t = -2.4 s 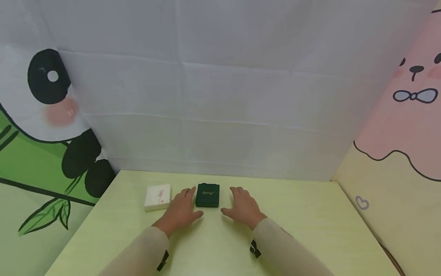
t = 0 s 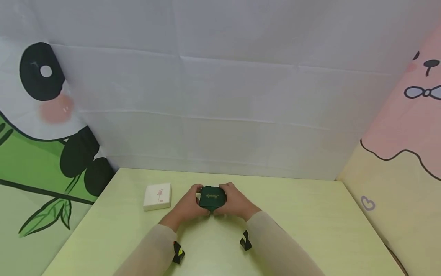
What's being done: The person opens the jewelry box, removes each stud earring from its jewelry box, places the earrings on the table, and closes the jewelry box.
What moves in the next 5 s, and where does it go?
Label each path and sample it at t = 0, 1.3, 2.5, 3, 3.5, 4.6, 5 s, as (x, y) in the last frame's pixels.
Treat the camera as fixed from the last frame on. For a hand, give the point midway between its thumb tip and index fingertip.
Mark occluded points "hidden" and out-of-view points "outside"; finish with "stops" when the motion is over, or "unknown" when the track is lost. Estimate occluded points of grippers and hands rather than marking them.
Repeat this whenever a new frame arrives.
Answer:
dark green jewelry box base with black insert: (212, 208) (223, 237) (226, 244) (224, 245) (223, 244) stops
green box lid with gold lettering: (212, 196) (224, 224) (229, 229) (229, 230) (230, 229) (232, 225) (232, 225)
left hand: (201, 198) (212, 223) (216, 229) stops
right hand: (210, 197) (220, 222) (222, 228) (221, 229) (220, 228) (224, 223) (224, 223)

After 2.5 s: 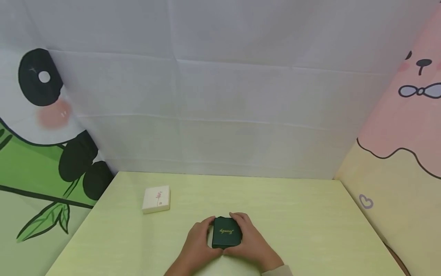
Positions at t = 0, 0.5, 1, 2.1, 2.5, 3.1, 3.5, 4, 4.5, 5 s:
dark green jewelry box base with black insert: (223, 246) (222, 247) (221, 246) (219, 245) (219, 245) (221, 245) (227, 235) stops
green box lid with gold lettering: (227, 232) (227, 232) (227, 231) (229, 227) (229, 227) (231, 224) (247, 210) (259, 198) stops
right hand: (219, 230) (218, 231) (218, 230) (221, 225) (221, 225) (223, 221) (239, 210) (252, 197) stops

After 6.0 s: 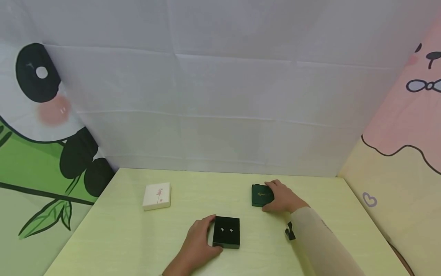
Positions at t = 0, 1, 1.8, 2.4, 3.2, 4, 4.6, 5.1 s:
right hand: (257, 195) (238, 209) (227, 224) (226, 226) (223, 230) (225, 230) stops

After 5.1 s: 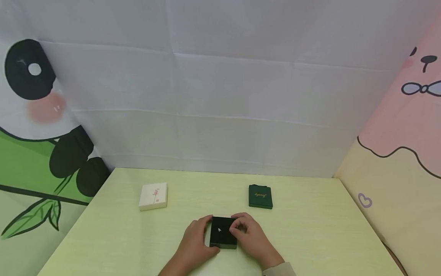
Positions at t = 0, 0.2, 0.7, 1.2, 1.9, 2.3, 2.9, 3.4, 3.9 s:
small silver stud earring: (230, 229) (233, 227) (251, 216) (258, 213) (258, 216) (257, 216) hidden hidden (259, 215)
right hand: (225, 228) (227, 226) (246, 216) (253, 212) (252, 214) (253, 213) (253, 210) (230, 217) (221, 220)

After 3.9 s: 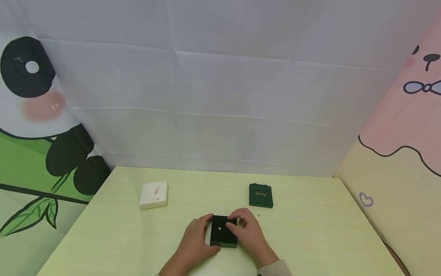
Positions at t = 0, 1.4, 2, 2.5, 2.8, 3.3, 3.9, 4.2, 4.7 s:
small silver stud earring: (220, 228) (219, 230) (219, 231) (221, 229) (222, 228) (223, 227) (237, 216) (245, 212) (243, 215)
right hand: (221, 220) (212, 229) (215, 230) (216, 227) (218, 226) (218, 225) (233, 215) (240, 211) (239, 214)

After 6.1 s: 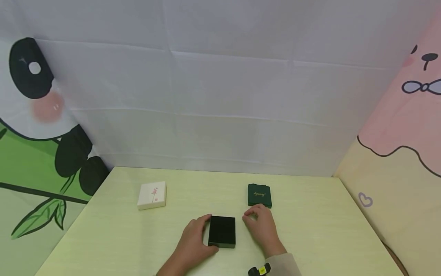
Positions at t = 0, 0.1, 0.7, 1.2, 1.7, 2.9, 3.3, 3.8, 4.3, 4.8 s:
green box lid with gold lettering: (260, 194) (260, 194) (260, 194) (260, 194) (260, 194) (256, 192) (255, 192) (254, 191) (254, 191) (246, 204)
right hand: (238, 216) (238, 215) (244, 207) (252, 194) (251, 187) (245, 191) (246, 193) (245, 191) (242, 190) (234, 202)

